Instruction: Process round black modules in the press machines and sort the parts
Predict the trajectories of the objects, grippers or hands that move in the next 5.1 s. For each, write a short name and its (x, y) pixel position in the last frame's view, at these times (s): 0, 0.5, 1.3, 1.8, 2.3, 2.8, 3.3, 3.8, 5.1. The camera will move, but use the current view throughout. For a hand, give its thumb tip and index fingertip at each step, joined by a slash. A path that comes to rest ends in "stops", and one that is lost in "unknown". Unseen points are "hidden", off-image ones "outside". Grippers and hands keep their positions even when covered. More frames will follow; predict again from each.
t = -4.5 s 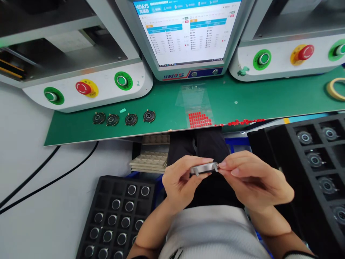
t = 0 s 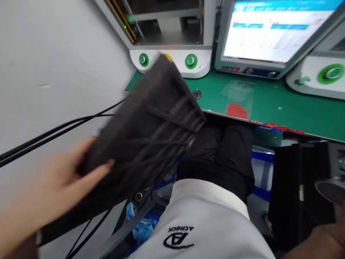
black foam compartment tray: (137, 147) (244, 179) outside outside outside hidden hidden hidden hidden

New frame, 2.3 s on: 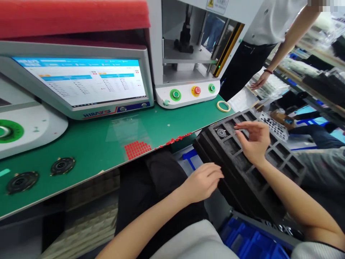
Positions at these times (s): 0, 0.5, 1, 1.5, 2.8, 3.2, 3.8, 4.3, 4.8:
round black watch module with silver rim: hidden outside outside outside outside outside (95, 244) (107, 236) (112, 233)
left hand: (218, 179)/(224, 178) (112, 233)/(123, 227) outside outside outside outside outside/(82, 232) (115, 246)/(92, 225) (114, 243)/(101, 225)
right hand: (232, 134)/(243, 126) (102, 202)/(101, 184) (124, 205)/(123, 199) (139, 193)/(141, 184) (139, 196)/(143, 188) (135, 201)/(141, 191) (110, 239)/(113, 218) (109, 241)/(117, 217) (110, 241)/(117, 216)

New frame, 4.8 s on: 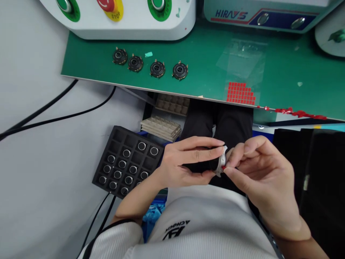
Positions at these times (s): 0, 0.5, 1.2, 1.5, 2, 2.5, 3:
round black watch module with silver rim: (222, 160) (219, 162) (229, 159) (229, 160) (235, 155) (240, 160) (242, 165)
left hand: (214, 166)/(232, 153) (217, 173)/(229, 150) (228, 167)/(239, 156) (229, 164)/(240, 155) (236, 163)/(246, 153) (242, 165)/(252, 153) (243, 168)/(256, 157)
right hand: (223, 168)/(244, 156) (220, 168)/(233, 142) (232, 166)/(257, 153) (230, 167)/(257, 157) (236, 159)/(234, 144) (237, 159)/(239, 152) (248, 157)/(244, 154)

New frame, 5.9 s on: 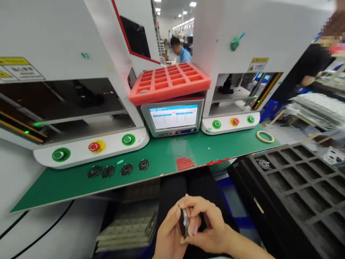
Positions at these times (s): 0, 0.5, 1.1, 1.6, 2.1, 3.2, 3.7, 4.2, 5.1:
round black watch module with silver rim: (184, 222) (174, 184) (164, 164) stops
round black watch module with silver rim: outside outside outside outside outside outside outside outside (168, 216)
left hand: (184, 206)/(192, 215) (172, 175)/(177, 183) (168, 181)/(171, 183) (184, 185)/(185, 177) (188, 183)/(188, 167) (164, 207)/(167, 199) outside outside (178, 229)/(169, 203)
right hand: (182, 252)/(192, 220) (174, 196)/(178, 179) (164, 168)/(161, 161) (191, 158)/(188, 157) (187, 157)/(183, 158) unknown

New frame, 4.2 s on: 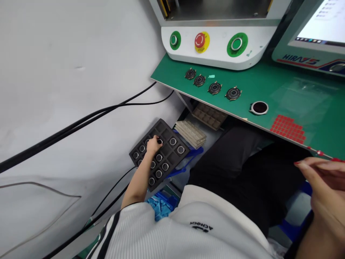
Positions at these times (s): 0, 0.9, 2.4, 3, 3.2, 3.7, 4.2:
round black watch module with silver rim: (160, 142) (264, 178) (261, 161) (269, 174) (272, 181) (289, 189) (282, 178)
left hand: (162, 139)/(159, 138) (254, 190)/(275, 167) (250, 153)/(268, 156) (272, 179)/(276, 180) (276, 188)/(282, 187) (276, 191)/(304, 187) (279, 180)/(289, 183)
right hand: (294, 164)/(319, 170) (264, 185)/(287, 190) (302, 179)/(313, 185) (278, 182)/(286, 176) (280, 181)/(279, 172) (286, 187)/(286, 179) (286, 184)/(280, 170)

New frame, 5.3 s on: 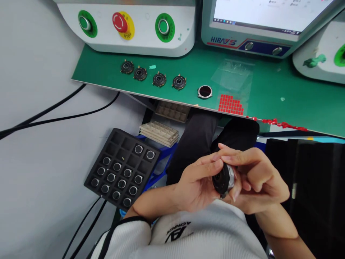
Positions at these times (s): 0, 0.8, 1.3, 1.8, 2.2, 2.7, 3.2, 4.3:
round black watch module with silver rim: (205, 91) (205, 91) (206, 90) (218, 85) (227, 79) (224, 88) (216, 68) (227, 59)
round black watch module with silver rim: (224, 178) (214, 171) (265, 91) (262, 80) (262, 79) (262, 79) (262, 79) (254, 85)
left hand: (226, 159)/(233, 176) (212, 159)/(224, 169) (207, 99)/(210, 86) (215, 81)/(220, 80) (241, 78)/(223, 82) (229, 62)/(231, 85) (229, 74)/(220, 72) (179, 19)/(184, 23)

